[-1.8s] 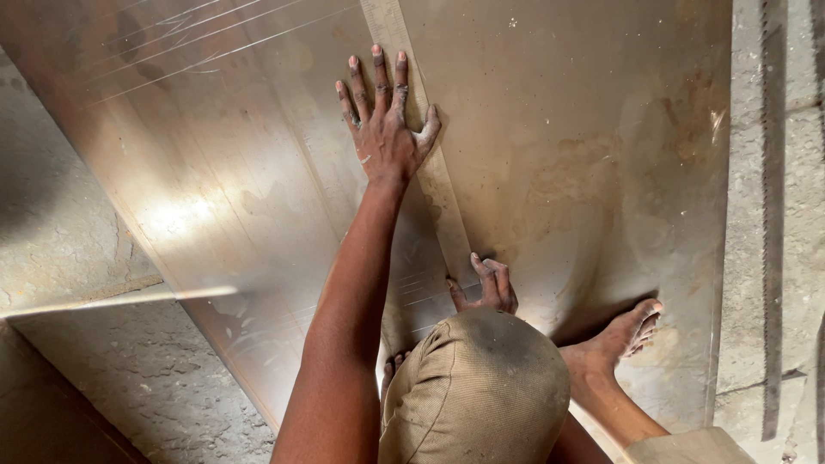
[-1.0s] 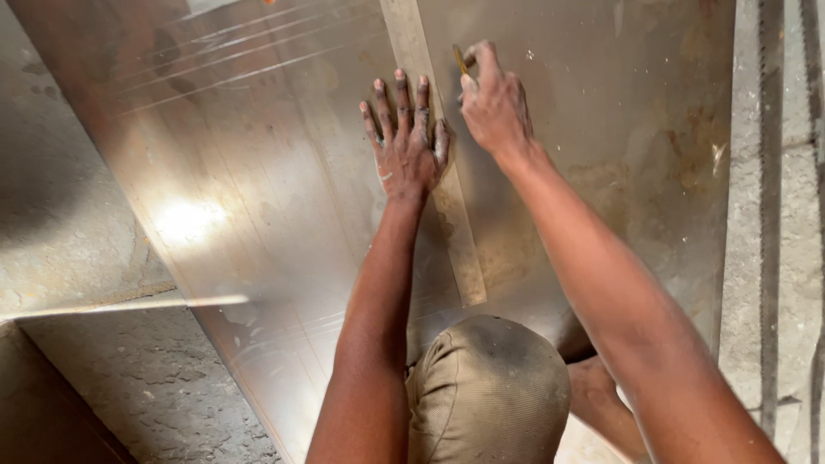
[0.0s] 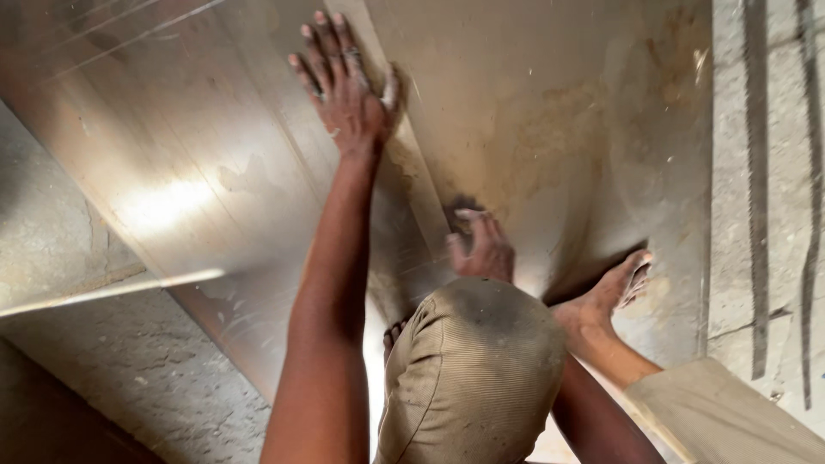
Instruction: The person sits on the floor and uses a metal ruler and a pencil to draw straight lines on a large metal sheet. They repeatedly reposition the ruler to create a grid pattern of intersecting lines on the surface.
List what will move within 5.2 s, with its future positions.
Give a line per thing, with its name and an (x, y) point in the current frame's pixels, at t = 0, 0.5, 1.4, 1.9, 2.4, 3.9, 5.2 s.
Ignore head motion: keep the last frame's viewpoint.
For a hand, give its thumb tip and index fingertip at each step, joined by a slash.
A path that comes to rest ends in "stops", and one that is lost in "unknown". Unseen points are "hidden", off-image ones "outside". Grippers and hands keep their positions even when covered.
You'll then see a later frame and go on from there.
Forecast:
L-shaped metal ruler: (376, 71) (346, 79) (357, 91) (350, 78) (339, 65) outside outside
yellow pencil-like marking tool: hidden hidden hidden hidden (361, 1) outside outside
left hand: (390, 69)/(333, 21) (363, 80)/(307, 29) (366, 80)/(318, 36) (365, 79)/(315, 30) (361, 76)/(313, 26) (319, 14)/outside (324, 17)/outside
right hand: (458, 236)/(465, 211) (406, 259)/(429, 219) (405, 260)/(428, 221) (434, 232)/(439, 207) (367, 12)/outside outside outside

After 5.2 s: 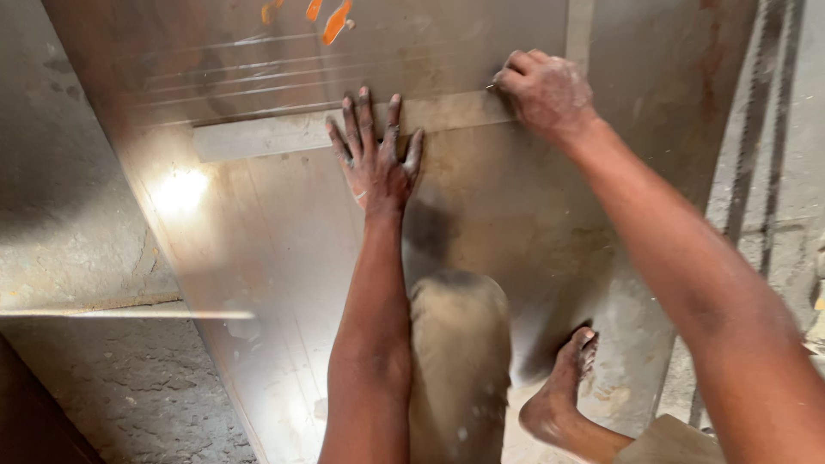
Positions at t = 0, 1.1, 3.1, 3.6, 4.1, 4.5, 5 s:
L-shaped metal ruler: (425, 113) hidden outside outside outside outside outside
yellow pencil-like marking tool: (494, 86) hidden hidden outside outside outside outside
left hand: (419, 136)/(394, 96) outside outside outside outside outside outside
right hand: (495, 88)/(497, 83) outside unknown

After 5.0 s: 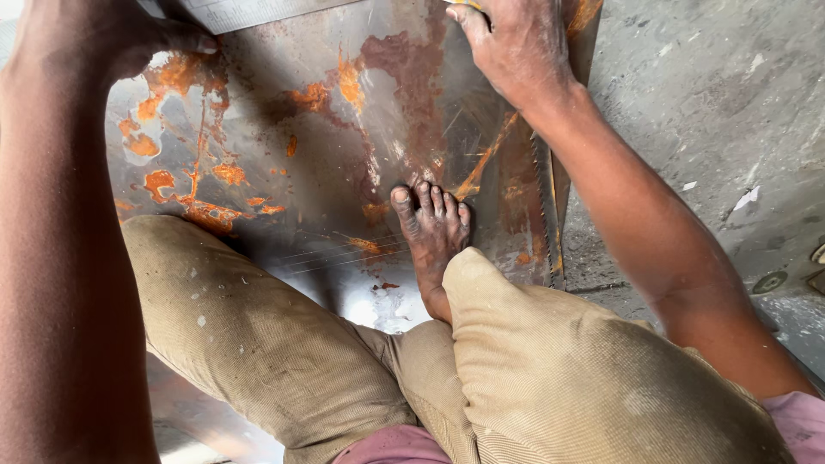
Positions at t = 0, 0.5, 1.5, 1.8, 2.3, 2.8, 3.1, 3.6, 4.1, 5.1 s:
L-shaped metal ruler: (277, 8) outside outside outside (204, 7) (197, 7) (202, 9) (175, 10) (169, 15) (165, 19)
yellow pencil-like marking tool: (467, 4) (449, 52) (420, 135) (424, 42) outside (425, 118) (427, 83) (359, 41) (272, 36) (304, 30)

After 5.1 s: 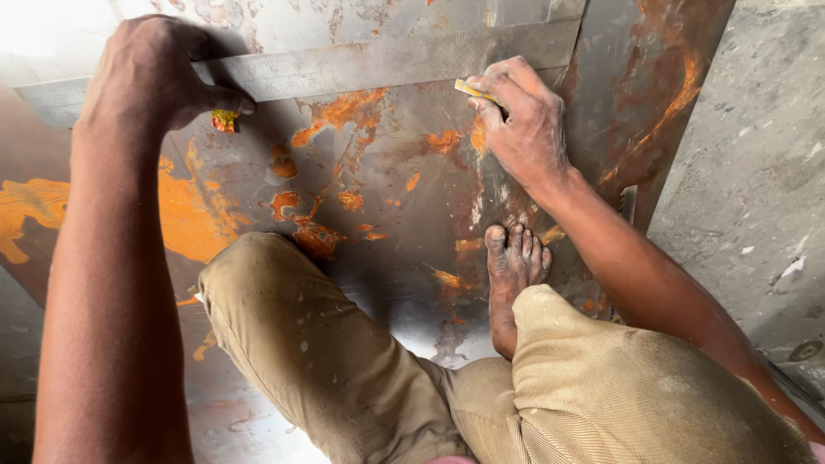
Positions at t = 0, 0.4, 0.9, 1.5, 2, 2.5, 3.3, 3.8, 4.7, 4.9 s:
L-shaped metal ruler: (342, 68) (331, 71) (330, 69) (339, 63) (351, 62) (335, 67) (339, 69) (348, 64) (311, 85) (262, 133)
yellow pencil-like marking tool: (476, 90) (462, 87) (465, 85) (416, 123) (374, 154) (474, 100) (449, 86) (493, 87) (519, 144) (549, 84)
left hand: (239, 102)/(232, 49) (243, 108)/(230, 59) (245, 106)/(231, 55) (243, 103)/(232, 56) (249, 102)/(228, 59) (241, 103)/(229, 52) (241, 102)/(229, 57) (243, 101)/(228, 55) (210, 120)/(182, 84) (153, 121)/(113, 134)
right hand: (477, 101)/(474, 80) (482, 94)/(476, 89) (481, 98)/(471, 84) (483, 162)/(477, 159) (389, 162)/(372, 147) (474, 111)/(471, 89) (472, 97)/(460, 97) (491, 96)/(490, 77) (498, 149)/(495, 141) (550, 96)/(540, 70)

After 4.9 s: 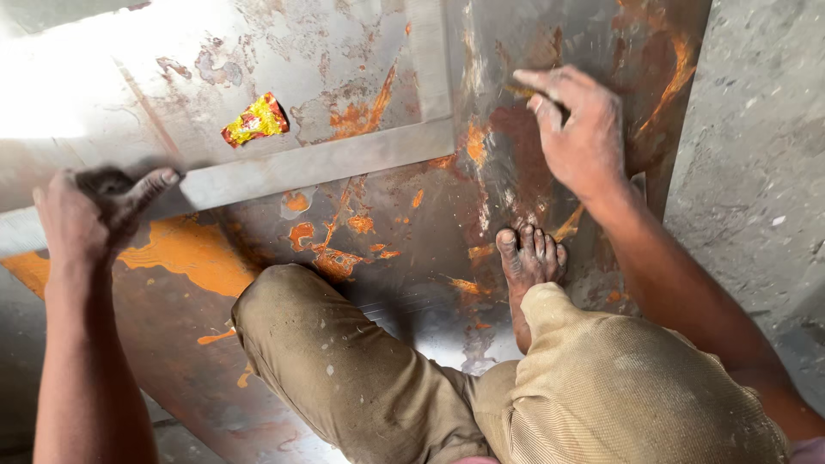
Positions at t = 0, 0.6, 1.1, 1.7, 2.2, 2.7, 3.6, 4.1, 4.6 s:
L-shaped metal ruler: (271, 174) (280, 180) (282, 181) (258, 189) (255, 191) (261, 185) (348, 104) (338, 107) (320, 109)
yellow pencil-like marking tool: (531, 93) (483, 12) (486, 20) (491, 30) outside (457, 28) (477, 90) (475, 88) (429, 126)
left hand: (172, 180)/(140, 195) (197, 191)/(160, 204) (202, 192)/(167, 196) (173, 196)/(145, 200) (177, 194)/(149, 210) (177, 191)/(157, 194) (202, 175)/(177, 130) (197, 168)/(172, 132) (190, 167)/(179, 123)
right hand: (535, 104)/(521, 81) (487, 24)/(494, 3) (467, 78)/(459, 32) (501, 55)/(506, 29) (452, 20)/outside (459, 159)/(445, 111) (501, 104)/(503, 94) (495, 104)/(495, 85) (430, 135)/(421, 126)

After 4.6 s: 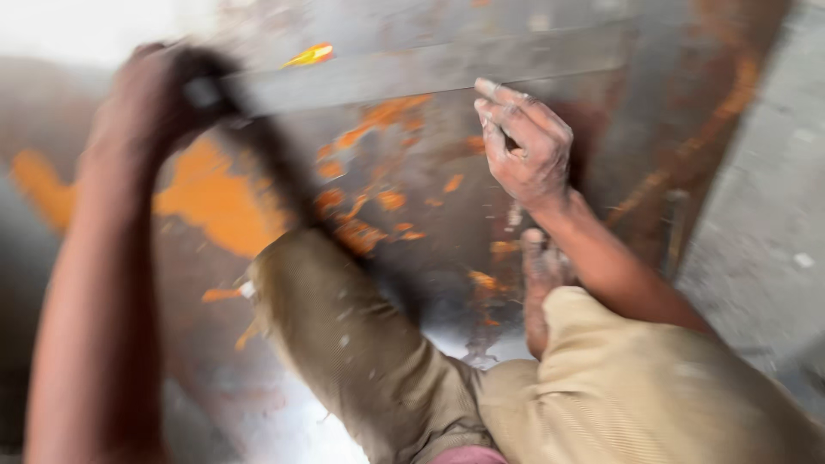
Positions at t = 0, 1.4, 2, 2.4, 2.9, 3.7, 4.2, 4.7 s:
L-shaped metal ruler: (374, 77) hidden (376, 76) (372, 80) (363, 74) (357, 79) (401, 79) (371, 61)
yellow pencil-like marking tool: (490, 108) hidden (391, 106) (388, 109) (354, 148) (337, 113) (482, 146) (705, 297)
right hand: (489, 118)/(483, 107) (430, 197)/(433, 199) (408, 120)/(391, 104) (403, 120)/(387, 104) (379, 162)/(372, 162) (354, 122)/(339, 110) (505, 164)/(488, 151) (667, 293)/(715, 283)

